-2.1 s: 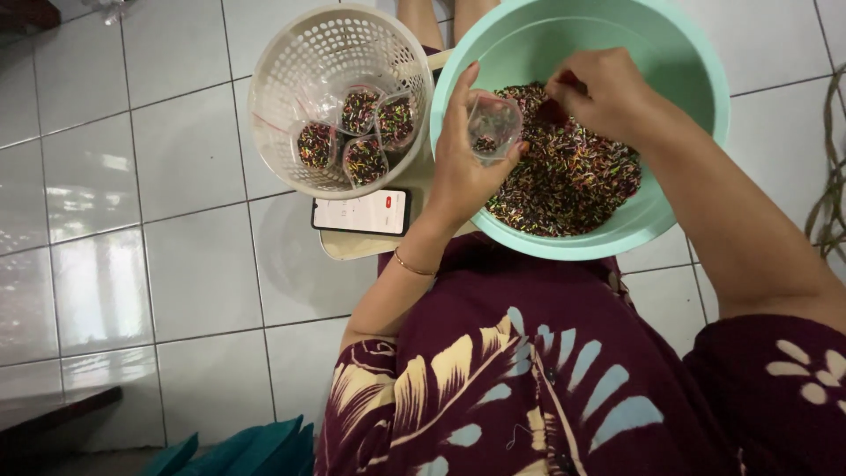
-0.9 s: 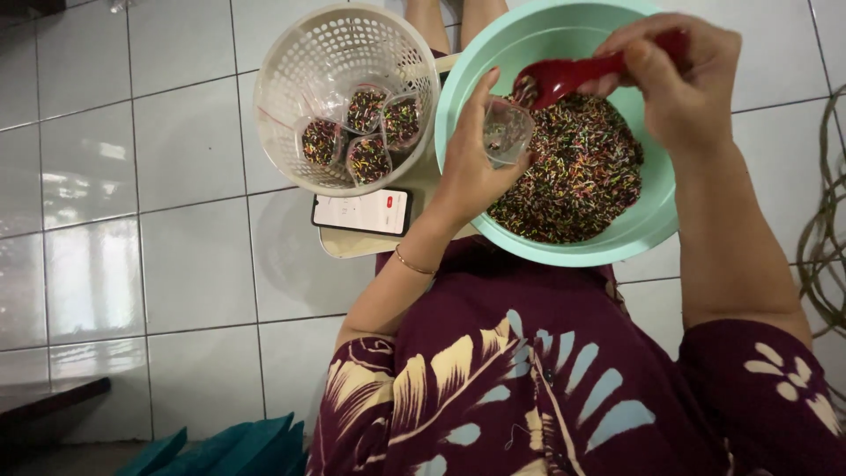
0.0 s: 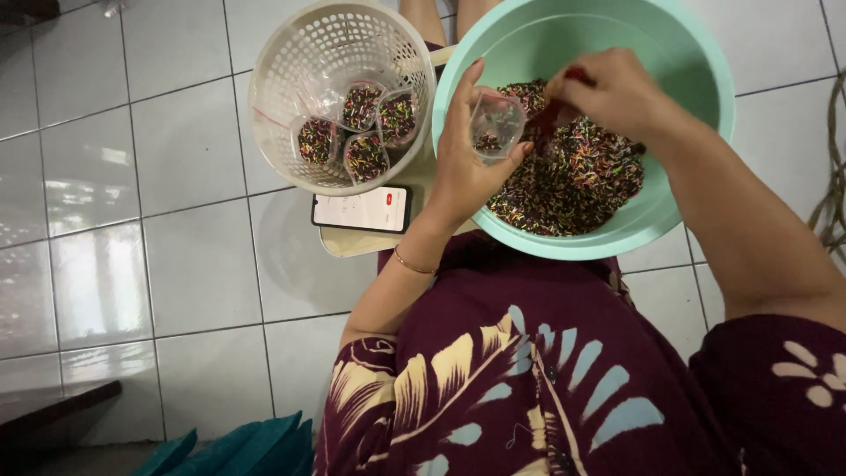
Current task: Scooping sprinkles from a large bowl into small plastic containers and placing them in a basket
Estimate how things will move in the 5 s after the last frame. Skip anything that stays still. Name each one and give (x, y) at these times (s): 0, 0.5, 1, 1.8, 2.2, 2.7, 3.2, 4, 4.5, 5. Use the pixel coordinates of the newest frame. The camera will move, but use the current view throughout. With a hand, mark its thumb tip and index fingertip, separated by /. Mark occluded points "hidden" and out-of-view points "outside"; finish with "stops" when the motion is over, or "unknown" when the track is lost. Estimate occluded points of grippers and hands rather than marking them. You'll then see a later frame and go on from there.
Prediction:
red plastic spoon: (555, 103) (586, 63) (574, 63) (545, 105) (567, 81) (598, 46) (582, 65) (576, 114) (593, 81) (585, 63)
right hand: (556, 87)/(550, 91) (605, 31)/(601, 42) (607, 53)/(594, 48) (538, 99)/(537, 101) (581, 50)/(571, 63) (634, 11)/(619, 27) (594, 44)/(586, 49) (569, 99)/(573, 111) (612, 43)/(609, 56) (620, 39)/(604, 41)

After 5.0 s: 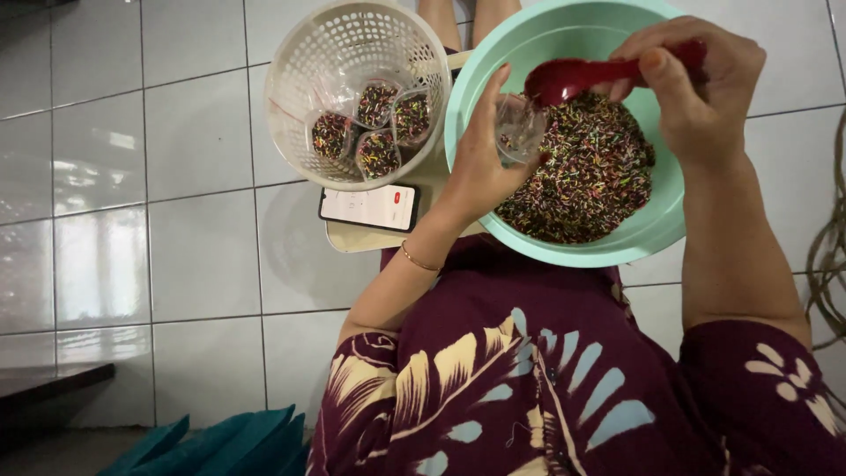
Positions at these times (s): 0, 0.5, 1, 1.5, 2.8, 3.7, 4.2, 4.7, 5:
red plastic spoon: (608, 71) (579, 108) (561, 128) (593, 94) (571, 107) (590, 95) (621, 65) (603, 67) (564, 111)
right hand: (645, 49)/(628, 51) (572, 97)/(581, 100) (553, 120)/(553, 129) (611, 60)/(605, 69) (566, 103)/(565, 103) (603, 63)/(594, 78) (659, 34)/(640, 49) (627, 47)/(615, 51) (561, 109)/(560, 103)

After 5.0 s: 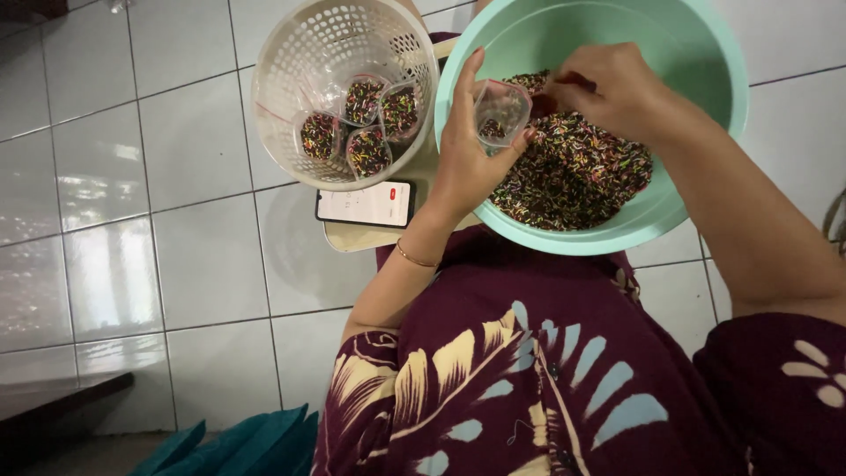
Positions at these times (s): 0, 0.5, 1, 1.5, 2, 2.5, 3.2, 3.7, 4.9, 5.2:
red plastic spoon: (555, 93) (561, 107) (587, 71) (613, 38) (560, 90) (551, 113) (595, 67) (587, 52) (674, 112) (632, 85)
small clear plastic pouch: (501, 114) (502, 115) (502, 115) (503, 117) (500, 117) (500, 116) (503, 118) (502, 118) (529, 120) (527, 121)
left hand: (531, 133)/(478, 55) (534, 133)/(479, 55) (534, 131)/(481, 55) (532, 136)/(484, 55) (533, 134)/(476, 56) (533, 132)/(477, 55) (531, 137)/(482, 58) (536, 141)/(487, 59) (552, 135)/(512, 79) (556, 146)/(525, 87)
right hand: (553, 91)/(551, 85) (556, 99)/(559, 113) (604, 38)/(598, 50) outside/(634, 20) (561, 82)/(560, 79) (539, 120)/(543, 127) (622, 34)/(615, 43) (625, 33)/(608, 38) (697, 120)/(693, 111) (691, 101)/(663, 83)

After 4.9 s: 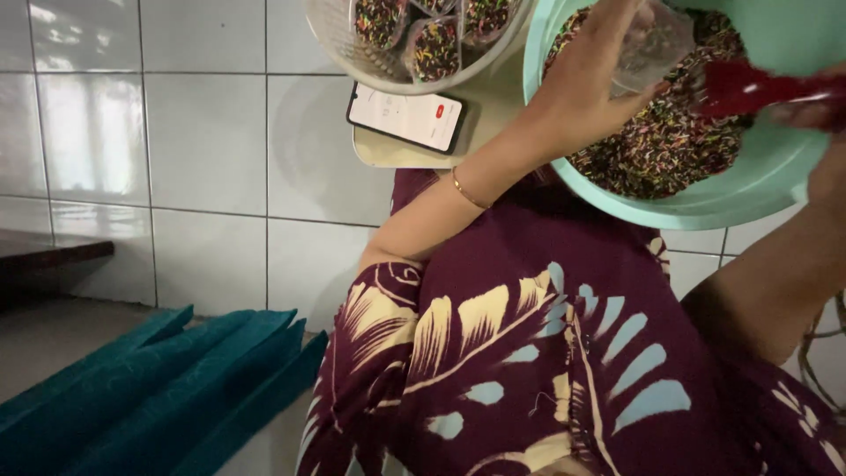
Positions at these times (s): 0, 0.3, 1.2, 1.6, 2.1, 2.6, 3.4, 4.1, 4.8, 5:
red plastic spoon: (773, 89) (782, 37) (736, 113) (837, 47) (715, 105) (720, 127) (742, 86) (770, 106) (718, 103) (671, 131)
small clear plastic pouch: (650, 50) (651, 51) (637, 44) stops
left hand: (665, 78)/outside (674, 91)/(668, 3) (663, 83)/outside (666, 86)/outside (649, 80)/outside (654, 79)/outside (663, 84)/outside (651, 84)/outside (655, 85)/outside (656, 87)/outside
right hand: (797, 104)/(795, 92) outside/(818, 43) (772, 94)/(749, 96) outside (741, 88)/(734, 86) (752, 104)/(731, 105) (777, 60)/(757, 69) outside/(828, 88) (728, 88)/(725, 86) (668, 124)/(659, 130)

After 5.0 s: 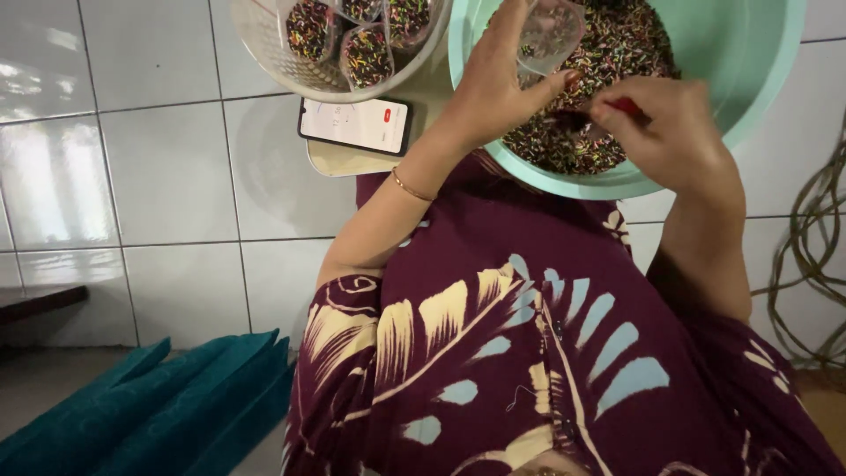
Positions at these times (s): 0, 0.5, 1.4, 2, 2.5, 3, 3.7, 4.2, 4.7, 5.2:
red plastic spoon: (598, 114) (690, 70) (618, 127) (709, 35) (606, 89) (664, 84) (622, 65) (647, 96) (692, 19) (612, 83)
right hand: (593, 108)/(588, 114) (757, 39)/(747, 46) (613, 109)/(608, 120) (780, 17)/(748, 18) (617, 81)/(610, 80) (703, 60)/(680, 63) (633, 56)/(624, 56) (678, 73)/(656, 75) (756, 8)/(753, 5) (623, 79)/(619, 84)

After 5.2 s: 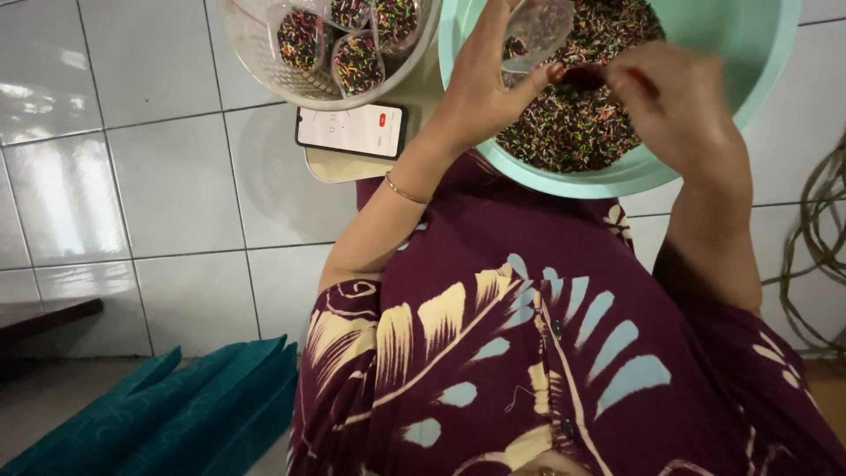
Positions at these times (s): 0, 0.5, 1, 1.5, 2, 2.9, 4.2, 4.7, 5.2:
red plastic spoon: (603, 77) (654, 77) (627, 25) (654, 39) (644, 93) (665, 98) (631, 89) (646, 108) (650, 17)
small clear plastic pouch: (535, 33) (539, 37) (545, 44) (555, 62) (599, 30) (574, 41) (573, 33) stops
left hand: (557, 66)/outside (568, 80)/outside (563, 75)/outside (564, 44)/(578, 19) (547, 7)/(536, 26) (545, 36)/(583, 6) (557, 23)/(516, 56) (544, 40)/outside (541, 39)/outside
right hand: (614, 72)/(610, 77) (702, 48)/(675, 53) (659, 13)/(645, 16) (706, 24)/(686, 34) (668, 80)/(650, 78) (717, 83)/(700, 66) (640, 85)/(629, 77) (691, 82)/(673, 72) (683, 38)/(674, 45)

